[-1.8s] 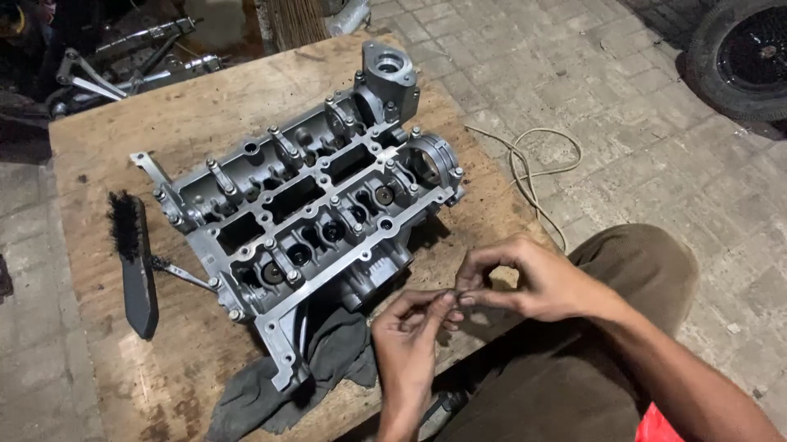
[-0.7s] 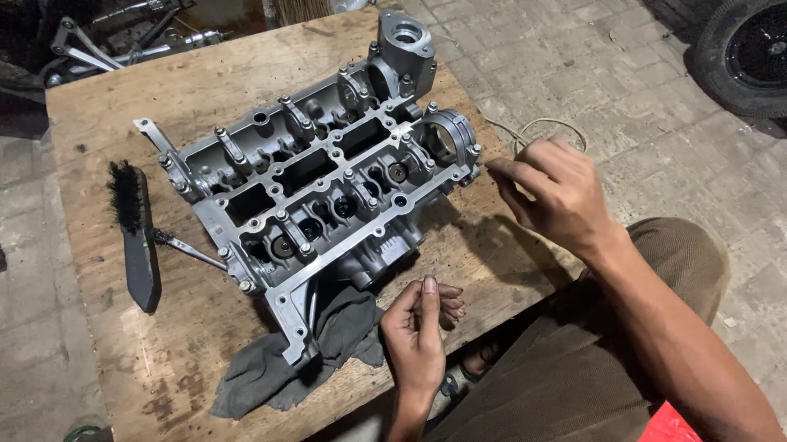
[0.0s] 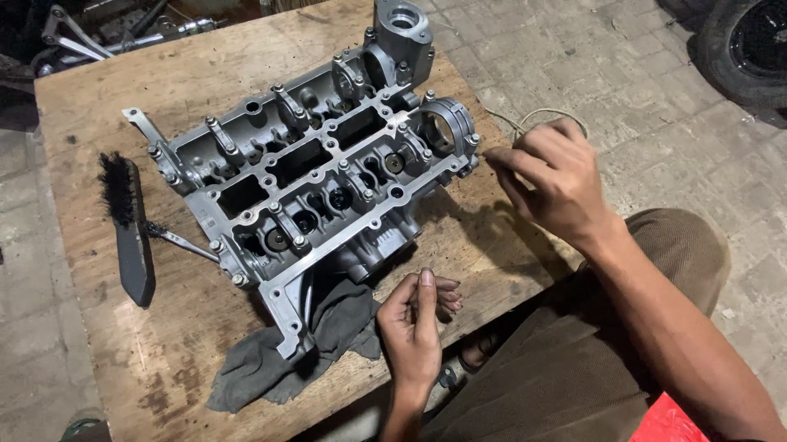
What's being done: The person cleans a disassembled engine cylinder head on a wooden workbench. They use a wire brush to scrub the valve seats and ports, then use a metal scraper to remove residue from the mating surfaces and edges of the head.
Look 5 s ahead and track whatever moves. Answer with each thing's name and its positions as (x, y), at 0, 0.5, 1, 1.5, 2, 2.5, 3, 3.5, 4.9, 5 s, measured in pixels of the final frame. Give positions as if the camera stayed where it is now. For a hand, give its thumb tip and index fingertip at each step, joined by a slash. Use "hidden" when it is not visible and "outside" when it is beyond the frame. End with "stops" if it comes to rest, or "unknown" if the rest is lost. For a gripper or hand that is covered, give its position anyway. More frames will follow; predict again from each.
small flat metal scraper blade: (487, 155) (510, 114) (485, 97) (484, 121) (490, 121) (484, 131) (497, 106) (506, 89) (478, 106) (482, 107)
right hand: (491, 160)/(488, 151) (522, 114)/(521, 110) (488, 102)/(492, 99) (488, 130)/(490, 122) (497, 124)/(492, 117) (494, 125)/(483, 125) (509, 111)/(501, 101) (516, 104)/(520, 80) (476, 138)/(482, 130) (474, 130)/(486, 132)

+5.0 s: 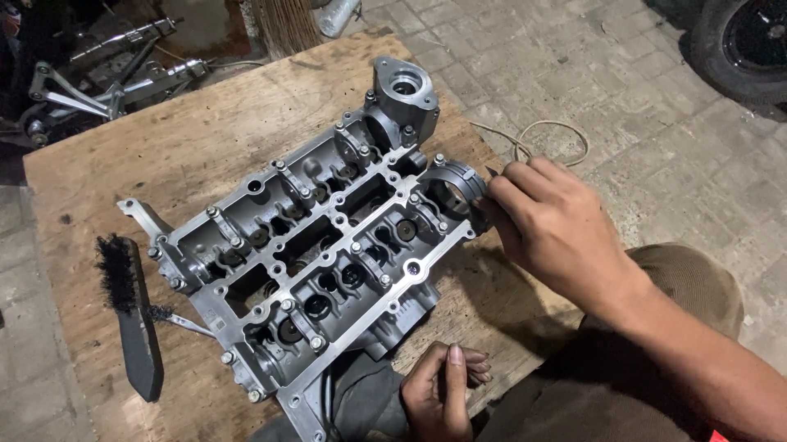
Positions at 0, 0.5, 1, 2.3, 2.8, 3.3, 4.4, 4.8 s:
small flat metal scraper blade: (493, 174) (495, 177) (489, 176) (520, 203) (484, 295) (419, 325) (416, 331) (433, 385)
left hand: (457, 355)/(477, 365) (460, 354)/(479, 365) (457, 356)/(478, 365) (464, 360)/(485, 371) (444, 389)/(452, 432) (428, 373)/(428, 390) (407, 374)/(403, 359) (425, 378)/(417, 382)
right hand: (487, 198)/(499, 199) (494, 206)/(499, 196) (492, 211)/(492, 193) (519, 190)/(526, 182) (497, 321)/(495, 286) (435, 346)/(436, 328) (430, 348)/(430, 333) (444, 403)/(443, 388)

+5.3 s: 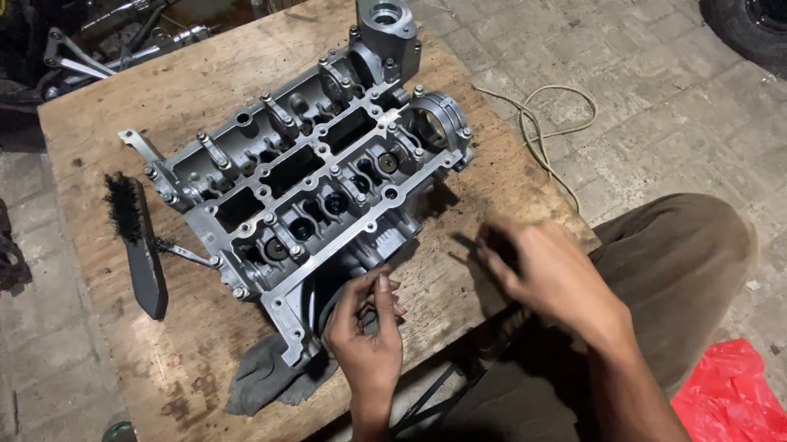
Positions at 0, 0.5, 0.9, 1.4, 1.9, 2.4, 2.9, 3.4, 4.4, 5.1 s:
small flat metal scraper blade: (467, 243) (422, 208) (423, 203) (423, 207) (423, 208) (440, 274) (458, 208) (439, 205) (433, 210) (441, 204)
left hand: (388, 283)/(386, 272) (394, 284)/(396, 283) (396, 283)/(398, 283) (396, 284)/(397, 284) (400, 284)/(400, 284) (411, 294)/(406, 291) (393, 284)/(400, 276) (395, 287)/(403, 284) (387, 285)/(391, 286) (388, 286)/(391, 287)
right hand: (487, 251)/(484, 248) (433, 216)/(430, 209) (434, 214)/(432, 205) (437, 218)/(434, 210) (437, 221)/(432, 211) (455, 278)/(459, 278) (478, 216)/(473, 214) (450, 213)/(447, 205) (449, 223)/(443, 213) (455, 214)/(454, 209)

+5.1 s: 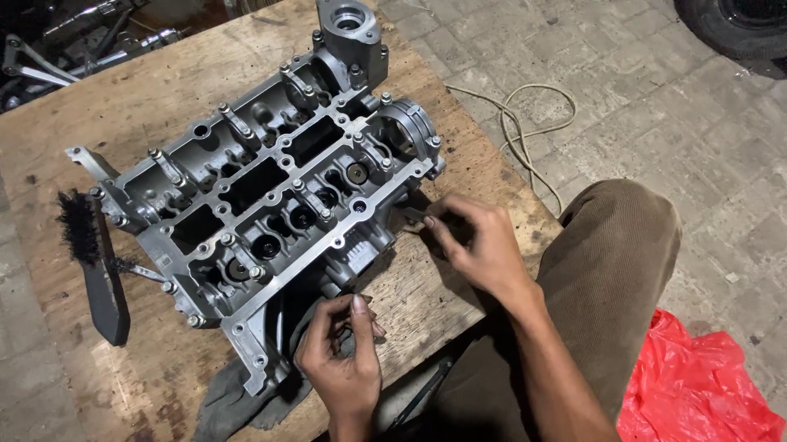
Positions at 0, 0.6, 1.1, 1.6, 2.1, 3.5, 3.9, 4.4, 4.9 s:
small flat metal scraper blade: (417, 215) (407, 209) (399, 210) (398, 213) (398, 213) (400, 211) (398, 221) (404, 220) (402, 298)
left hand: (362, 303)/(365, 304) (372, 302)/(372, 307) (375, 302)/(376, 308) (376, 302)/(377, 308) (377, 303)/(378, 309) (378, 302)/(381, 310) (380, 301)/(380, 308) (378, 301)/(376, 305) (394, 310)/(390, 306)
right hand: (431, 225)/(430, 220) (414, 218)/(416, 201) (408, 222)/(406, 210) (410, 224)/(405, 215) (407, 223)/(403, 217) (410, 221)/(406, 213) (405, 232)/(404, 222) (411, 229)/(411, 220) (410, 308)/(408, 301)

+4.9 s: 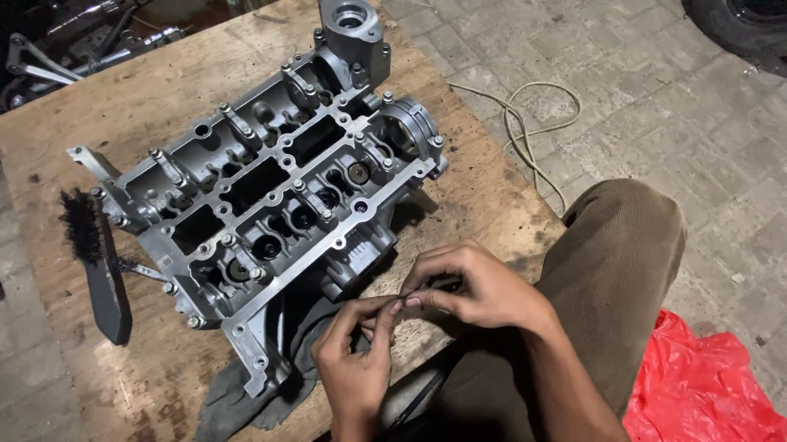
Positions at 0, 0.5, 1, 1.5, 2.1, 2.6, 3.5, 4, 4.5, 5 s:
small flat metal scraper blade: (405, 298) (417, 211) (408, 210) (407, 210) (407, 300) (434, 177) (431, 168) (427, 172) (435, 170) (433, 173)
left hand: (397, 310)/(393, 306) (385, 300)/(387, 304) (386, 300)/(389, 310) (387, 301)/(390, 311) (409, 312)/(403, 305) (385, 298)/(387, 298) (387, 294)/(385, 298) stops
right hand: (413, 308)/(411, 301) (422, 221)/(420, 212) (414, 222)/(414, 214) (414, 218)/(411, 214) (417, 306)/(417, 300) (445, 188)/(442, 178) (434, 177)/(432, 151) (436, 173)/(428, 164) (443, 170)/(443, 180) (439, 174)/(436, 174)

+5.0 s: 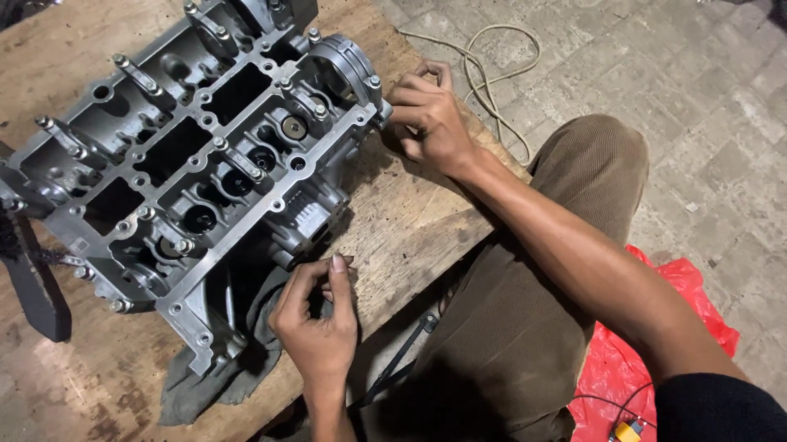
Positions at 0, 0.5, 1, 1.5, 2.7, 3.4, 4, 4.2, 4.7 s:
right hand: (387, 131)/(386, 132) (391, 137)/(394, 142) (383, 138)/(387, 142) (392, 151)/(390, 143) (389, 149)/(385, 149) (375, 165)/(381, 148) (386, 151)/(383, 145) (380, 157)/(382, 142) (388, 148)/(388, 140)

